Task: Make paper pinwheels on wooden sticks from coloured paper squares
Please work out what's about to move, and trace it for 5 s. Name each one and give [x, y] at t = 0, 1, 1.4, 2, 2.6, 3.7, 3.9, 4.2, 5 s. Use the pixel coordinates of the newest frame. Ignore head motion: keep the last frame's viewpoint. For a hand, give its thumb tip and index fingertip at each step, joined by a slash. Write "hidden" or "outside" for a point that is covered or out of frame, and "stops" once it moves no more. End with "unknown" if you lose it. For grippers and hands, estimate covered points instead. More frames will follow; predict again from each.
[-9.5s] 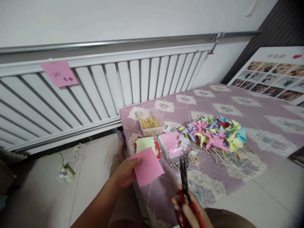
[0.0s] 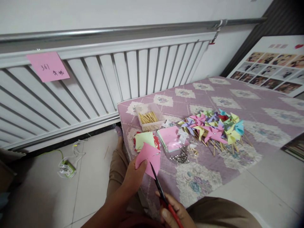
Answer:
pink paper square: [149, 159] [148, 159] [149, 161] [143, 161] [146, 170] [158, 180] [161, 176] [157, 176] [153, 180]
red-handled scissors: [163, 197] [162, 196] [175, 195] [190, 193] [179, 175] [181, 180] stops
left hand: [146, 160]/[149, 160] [146, 160]/[148, 160] [148, 162]/[150, 166] [143, 162]/[141, 156] [144, 169]/[145, 164] [148, 181]/[157, 180] [153, 187]/[155, 182] [155, 178]/[158, 174] [151, 179]/[154, 174]

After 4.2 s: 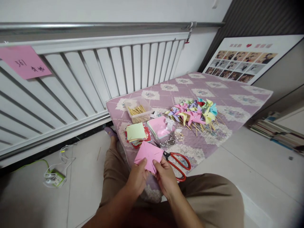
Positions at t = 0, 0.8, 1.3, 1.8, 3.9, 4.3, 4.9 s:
pink paper square: [149, 157] [146, 162] [146, 162] [146, 161] [151, 168] [151, 167] [151, 160]
right hand: [153, 159]/[153, 157] [153, 172]/[150, 169] [152, 169]/[150, 171] [150, 170]/[149, 171] [149, 167]/[147, 162] [148, 166]/[147, 163] [150, 159]/[149, 156]

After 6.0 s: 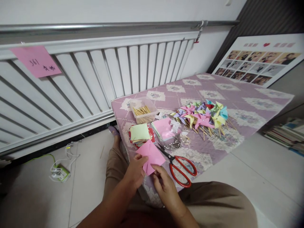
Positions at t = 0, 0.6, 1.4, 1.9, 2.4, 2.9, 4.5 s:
pink paper square: [150, 157] [152, 159] [152, 158] [151, 159] [155, 166] [155, 165] [149, 155]
left hand: [150, 157]/[149, 156] [152, 162]/[149, 162] [153, 162]/[149, 164] [151, 161]/[149, 163] [149, 167]/[148, 168] [148, 167]/[144, 166] [149, 153]/[149, 150]
right hand: [154, 176]/[151, 166] [156, 166]/[155, 171] [157, 165]/[158, 172] [158, 167]/[159, 169] [154, 165]/[153, 162] [151, 166]/[151, 167] [158, 172]/[157, 165]

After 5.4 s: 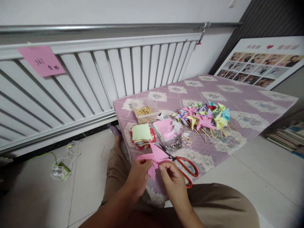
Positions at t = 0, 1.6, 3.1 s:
pink paper square: [154, 159] [156, 173] [157, 166]
left hand: [156, 160]/[156, 159] [153, 170]/[154, 172] unknown
right hand: [160, 165]/[160, 170] [168, 179]/[161, 176] [160, 168]/[164, 177]

